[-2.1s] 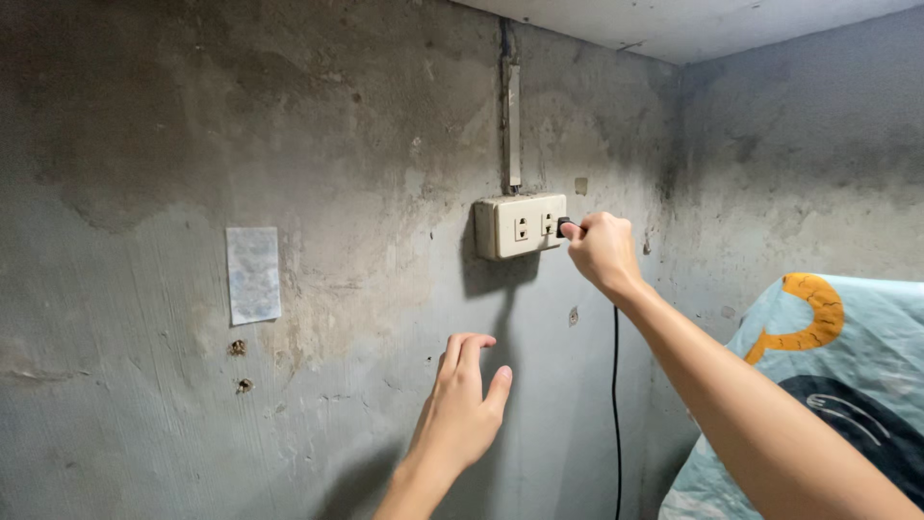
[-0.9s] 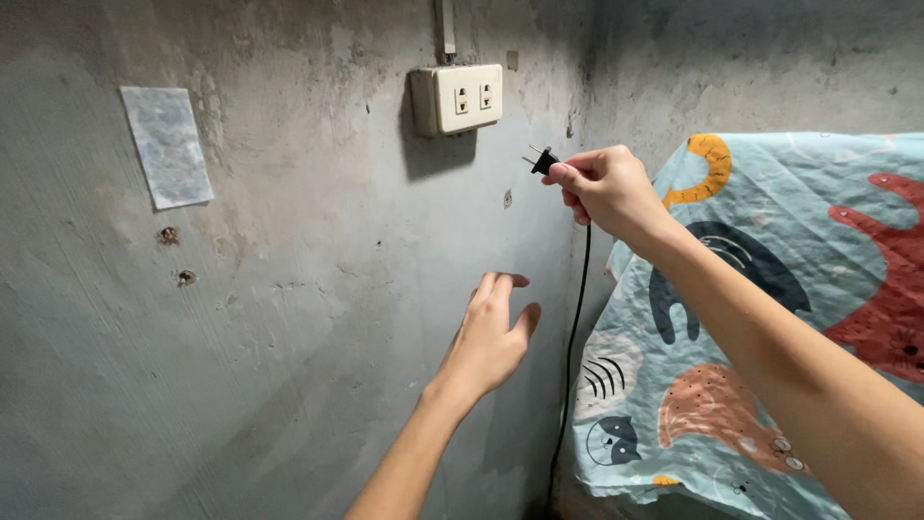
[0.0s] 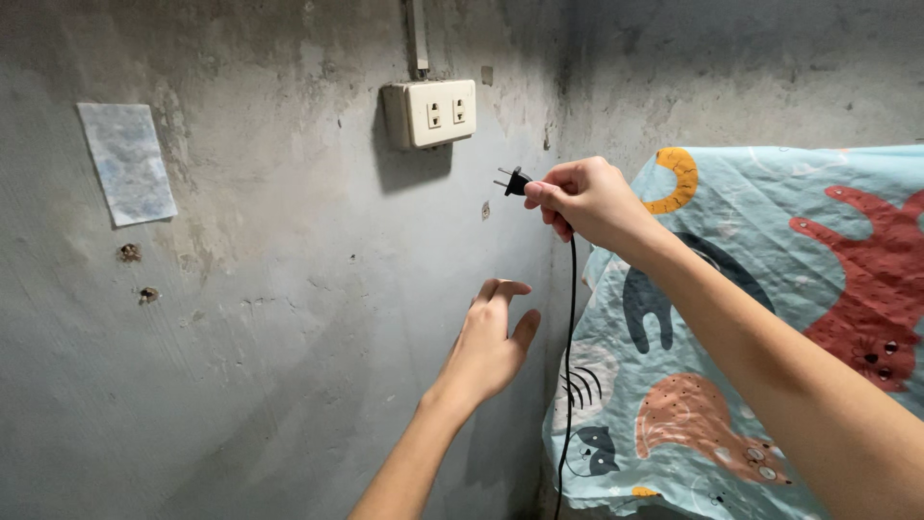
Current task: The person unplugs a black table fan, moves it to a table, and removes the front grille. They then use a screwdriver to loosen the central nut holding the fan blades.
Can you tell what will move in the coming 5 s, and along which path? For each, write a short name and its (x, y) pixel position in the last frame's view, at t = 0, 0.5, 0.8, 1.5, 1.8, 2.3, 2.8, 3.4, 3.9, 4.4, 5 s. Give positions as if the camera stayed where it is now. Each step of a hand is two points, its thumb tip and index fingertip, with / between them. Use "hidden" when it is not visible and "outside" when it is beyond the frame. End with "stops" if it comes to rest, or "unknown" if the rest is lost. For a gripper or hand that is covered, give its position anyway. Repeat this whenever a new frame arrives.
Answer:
black power plug with cord: (517, 183) (580, 243) (697, 328) outside outside outside outside outside outside outside outside
left hand: (532, 315)/(523, 290) (618, 409)/(607, 379) outside outside outside outside outside outside outside outside outside
right hand: (527, 186)/(532, 210) (590, 256)/(579, 276) (703, 342)/(687, 368) outside outside outside outside outside outside outside outside

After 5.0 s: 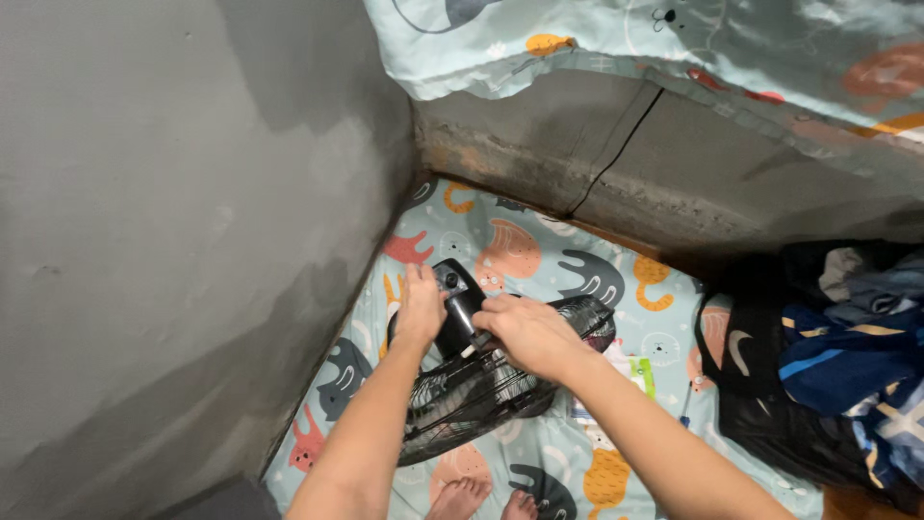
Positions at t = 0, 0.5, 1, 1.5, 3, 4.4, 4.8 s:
black table fan: (479, 376) (491, 382) (506, 380) (504, 372) outside outside outside
black power plug with cord: (482, 341) (499, 348) (509, 325) (515, 311) outside hidden hidden
left hand: (444, 295)/(431, 274) (455, 317)/(452, 279) (495, 307)/(496, 323) (497, 280)/(499, 310) outside/(849, 213) unknown
right hand: (498, 340)/(482, 327) (516, 350)/(507, 340) (536, 333)/(513, 317) (536, 319)/(528, 307) outside unknown

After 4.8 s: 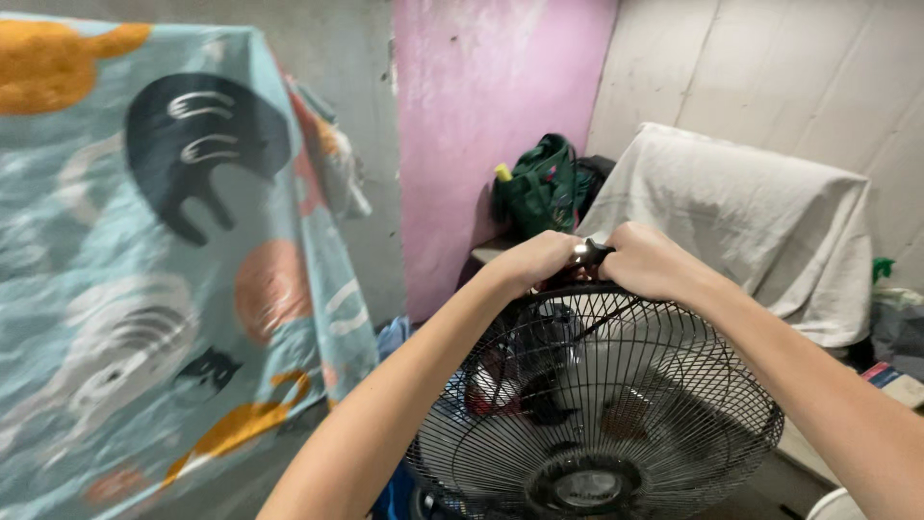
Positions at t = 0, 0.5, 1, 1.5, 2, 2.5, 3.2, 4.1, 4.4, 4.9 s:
black table fan: (589, 407) (639, 310) (689, 234) (720, 197) (730, 185) (711, 170) (709, 162) stops
black power plug with cord: (592, 253) (660, 160) (712, 95) (747, 87) (752, 86) (740, 78) (740, 77) (772, 61) (765, 59) (762, 34)
left hand: (579, 252)/(583, 273) (643, 150)/(639, 176) (694, 91)/(688, 120) (731, 87)/(727, 108) (743, 88)/(741, 103) (728, 88)/(732, 97) (728, 81)/(723, 98) (724, 74)/(718, 82) (723, 81)/(721, 86) (720, 95)/(708, 105)
right hand: (605, 269)/(614, 269) (670, 169)/(673, 190) (708, 110)/(731, 127) (754, 99)/(763, 107) (756, 97)/(768, 102) (734, 89)/(746, 95) (732, 87)/(724, 91) (773, 82)/(775, 80) (770, 75)/(773, 69) (772, 47)/(770, 46)

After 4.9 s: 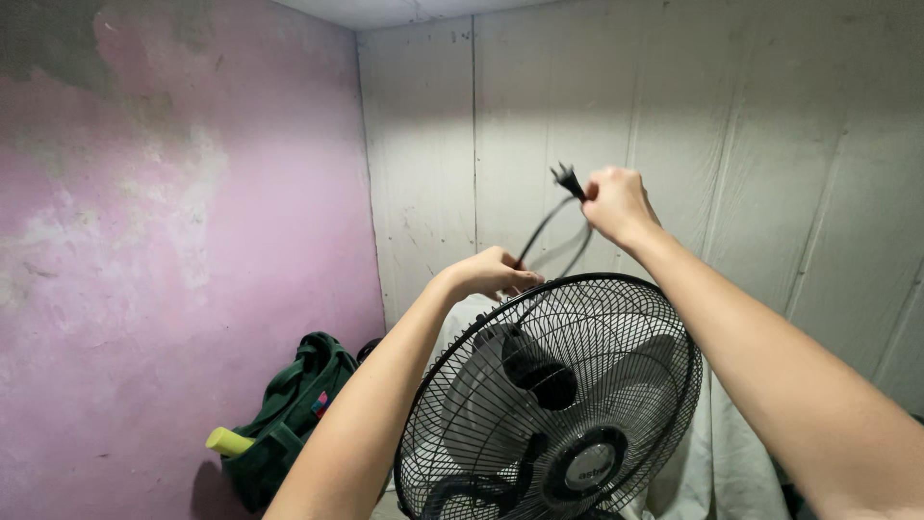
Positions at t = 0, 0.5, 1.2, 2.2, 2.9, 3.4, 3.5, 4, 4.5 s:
black power plug with cord: (569, 181) (620, 265) hidden hidden hidden hidden hidden hidden hidden
left hand: (539, 279)/(526, 289) (535, 282)/(535, 317) (525, 257)/(536, 302) (458, 488)/(409, 402) outside outside outside outside outside
right hand: (589, 200)/(585, 196) (638, 283)/(639, 287) (631, 261)/(626, 292) (636, 496)/(675, 481) unknown

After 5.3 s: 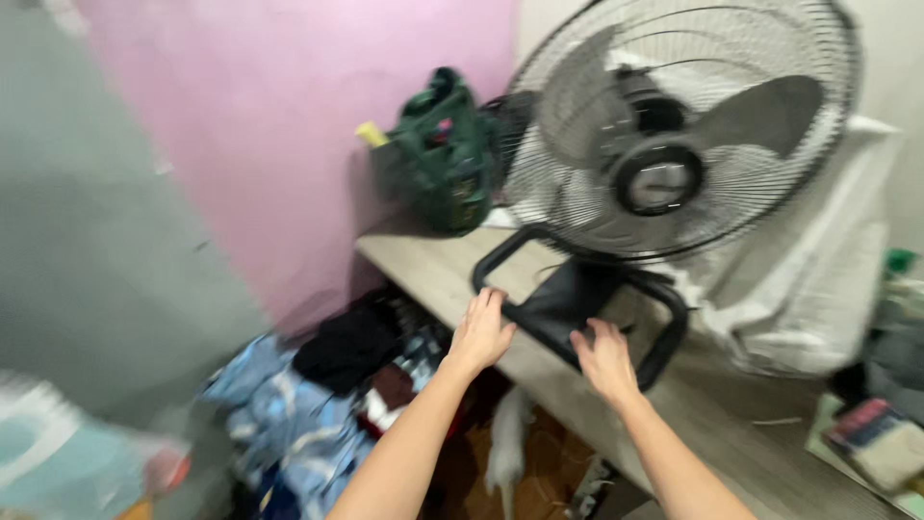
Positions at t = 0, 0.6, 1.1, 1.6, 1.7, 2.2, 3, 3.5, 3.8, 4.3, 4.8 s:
black table fan: (650, 173) (526, 339) hidden hidden hidden hidden hidden hidden hidden hidden hidden
left hand: (511, 327)/(503, 295) (209, 473)/(184, 443) outside outside outside outside outside outside outside outside outside
right hand: (576, 331)/(590, 318) (288, 423)/(297, 413) outside outside outside outside outside outside outside outside outside

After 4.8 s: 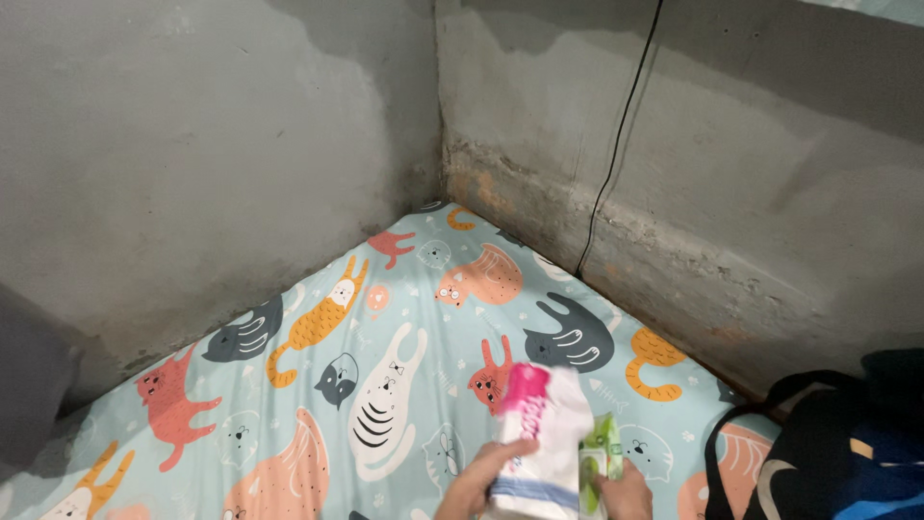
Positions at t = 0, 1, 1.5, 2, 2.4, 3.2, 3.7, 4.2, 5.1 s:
pink and white paper towel pack: (540, 441) (559, 426) (566, 429) (582, 431) (625, 447) hidden hidden hidden hidden
green wet wipes pack: (599, 459) outside hidden hidden hidden hidden hidden hidden hidden
left hand: (532, 442)/(533, 447) (548, 429)/(547, 427) (552, 435)/(555, 436) (565, 437)/(563, 435) (587, 454)/(577, 431) outside/(874, 507) unknown
right hand: (591, 474)/(605, 457) (645, 492)/(660, 496) outside (643, 509)/(663, 500) (647, 467)/(647, 451) outside unknown

